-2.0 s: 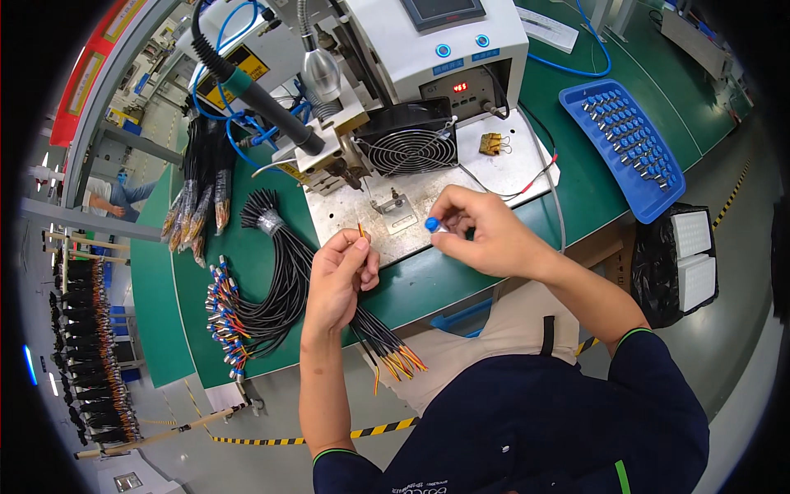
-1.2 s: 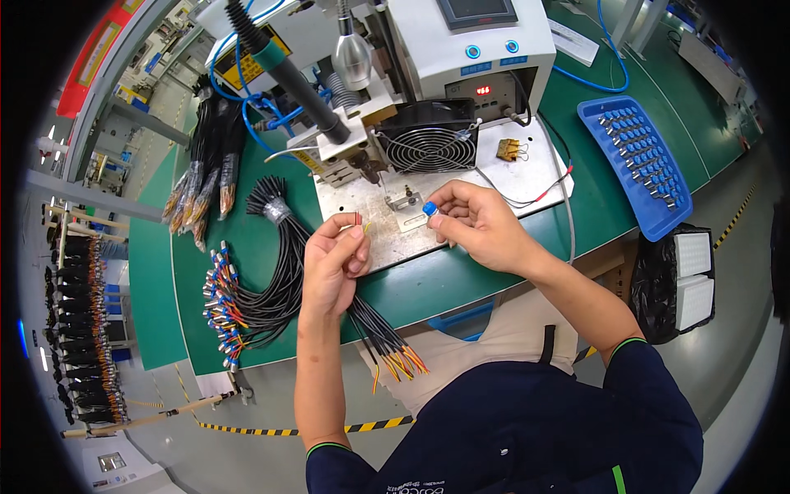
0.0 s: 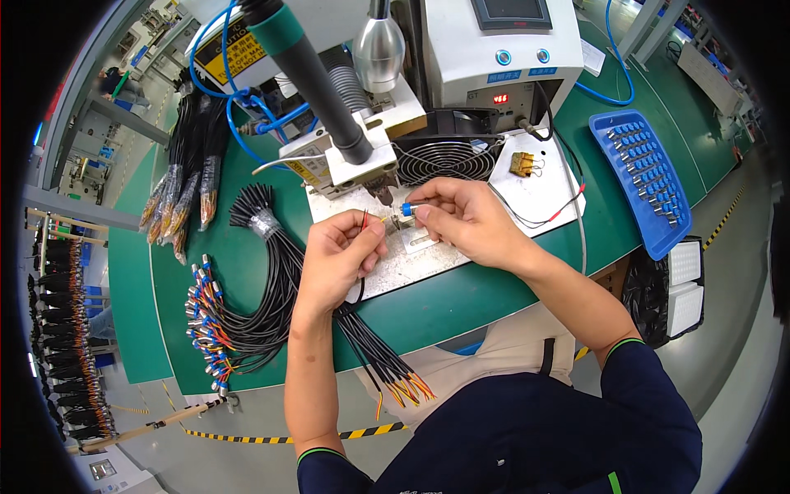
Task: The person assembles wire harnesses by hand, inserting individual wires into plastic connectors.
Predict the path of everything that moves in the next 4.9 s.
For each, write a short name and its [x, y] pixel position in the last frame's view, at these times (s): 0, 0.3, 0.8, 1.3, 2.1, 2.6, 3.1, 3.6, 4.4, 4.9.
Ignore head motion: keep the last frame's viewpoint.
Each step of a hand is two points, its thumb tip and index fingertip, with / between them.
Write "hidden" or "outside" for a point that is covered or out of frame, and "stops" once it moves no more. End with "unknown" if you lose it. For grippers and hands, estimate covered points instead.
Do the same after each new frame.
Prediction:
black cable with colored wire ends: [363, 272] [361, 276] [363, 276] [369, 236] [368, 234] [368, 233] [368, 233] [369, 233] [363, 270] [363, 276]

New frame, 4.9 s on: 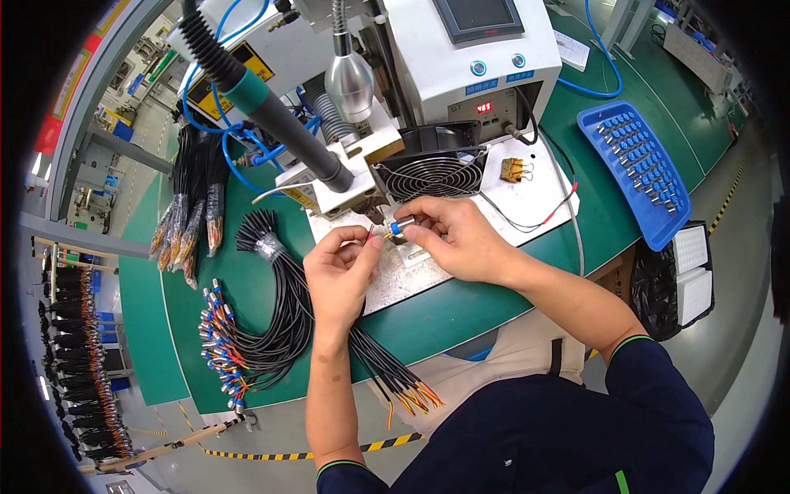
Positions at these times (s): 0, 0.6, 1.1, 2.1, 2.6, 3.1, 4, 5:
left hand: [374, 240]/[370, 237] [351, 234]/[365, 238] [371, 240]/[377, 243] [381, 237]/[384, 238] [381, 237]/[383, 238] unknown

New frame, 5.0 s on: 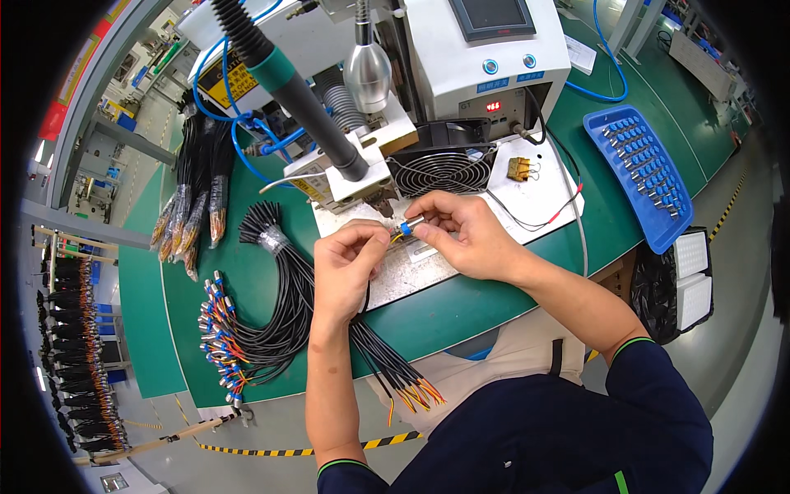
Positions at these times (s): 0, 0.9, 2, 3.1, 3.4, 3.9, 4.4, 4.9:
blue and silver connector: [410, 226] [410, 225] [411, 227] [410, 226] [410, 227] [420, 240] [276, 306] hidden
black cable with colored wire ends: [368, 289] [372, 277] [374, 271] [374, 267] [373, 268] [389, 273] [246, 309] hidden
left hand: [382, 238]/[386, 238] [388, 233]/[392, 235] [388, 233]/[390, 233] [387, 233]/[391, 235] [387, 233]/[391, 235] [394, 255]/[399, 266] [237, 311]/[255, 317] [338, 315]/[330, 323]
right hand: [416, 234]/[409, 221] [415, 233]/[408, 220] [417, 233]/[409, 219] [416, 233]/[408, 219] [417, 234]/[409, 220] [426, 244]/[413, 228] [467, 315]/[444, 279] [496, 351]/[483, 318]

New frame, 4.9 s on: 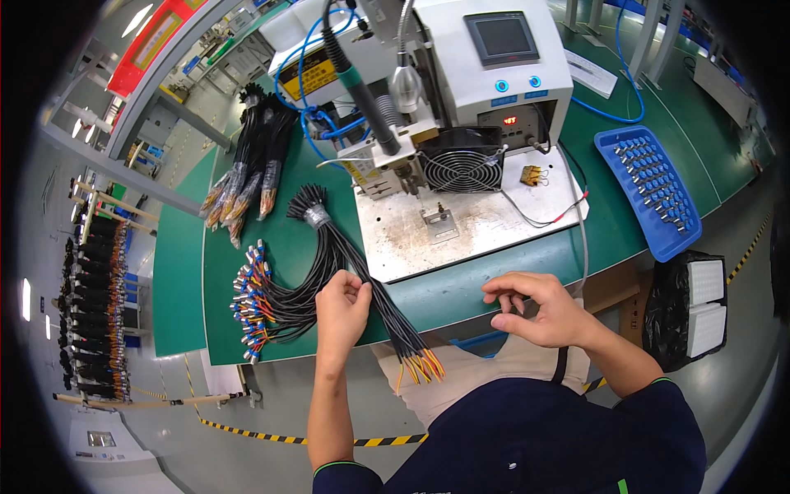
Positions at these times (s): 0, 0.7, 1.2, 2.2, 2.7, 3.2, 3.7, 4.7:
blue and silver connector: hidden [690, 244] [677, 219] [462, 229] [468, 228] [477, 234] [486, 235] [485, 238]
black cable with colored wire ends: [359, 282] [421, 292] [442, 271] [420, 241] [419, 240] [428, 245] [444, 246] [444, 248]
left hand: [364, 287]/[356, 293] [407, 297]/[411, 282] [458, 272]/[463, 268] [413, 229]/[429, 227] [411, 237]/[420, 248] [423, 238]/[433, 253] [441, 243]/[448, 252] [440, 240]/[448, 250]
right hand: [494, 324]/[486, 292] [681, 238]/[689, 236] [667, 220]/[674, 220] [456, 242]/[460, 230] [460, 242]/[463, 228] [470, 247]/[473, 233] [477, 249]/[479, 232] [477, 253]/[478, 235]

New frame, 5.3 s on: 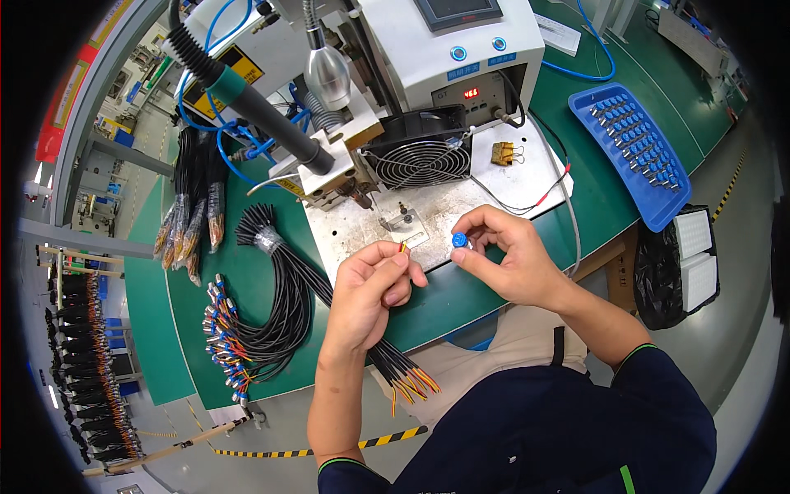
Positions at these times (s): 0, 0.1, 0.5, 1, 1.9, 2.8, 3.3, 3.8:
blue and silver connector: [460, 241] [461, 240] [459, 241] [451, 239] [407, 220] [400, 244] [412, 213] [402, 216]
black cable with colored wire ends: [401, 256] [398, 255] [389, 263] [369, 276] stops
left hand: [398, 256]/[406, 257] [397, 257]/[402, 257] [387, 254]/[385, 256] [358, 237]/[369, 245] [366, 227]/[373, 234] stops
right hand: [454, 259]/[452, 238] [454, 259]/[452, 238] [452, 260]/[450, 238] [443, 253]/[444, 235] [414, 233]/[399, 214] [403, 253]/[413, 238] [415, 204]/[406, 204] [404, 213]/[393, 208]

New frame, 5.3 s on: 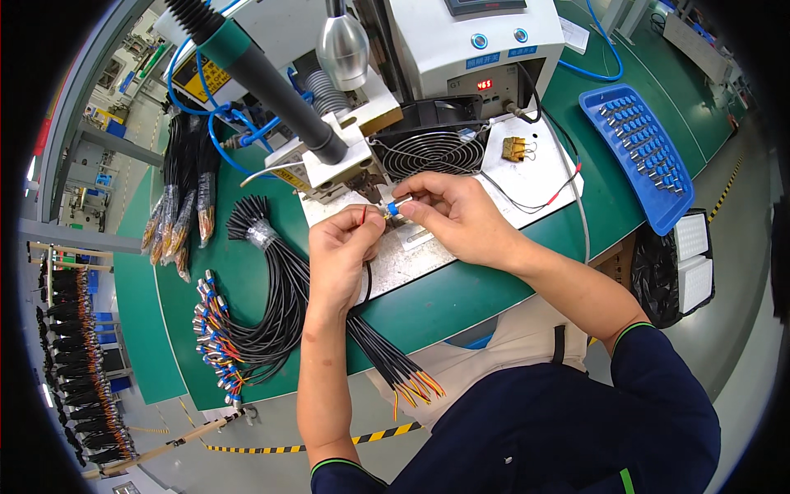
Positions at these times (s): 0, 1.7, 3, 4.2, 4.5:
left hand: [378, 219]/[381, 220] [379, 218]/[382, 222] [365, 210]/[370, 209] [363, 219]/[369, 215] [367, 217]/[372, 224]

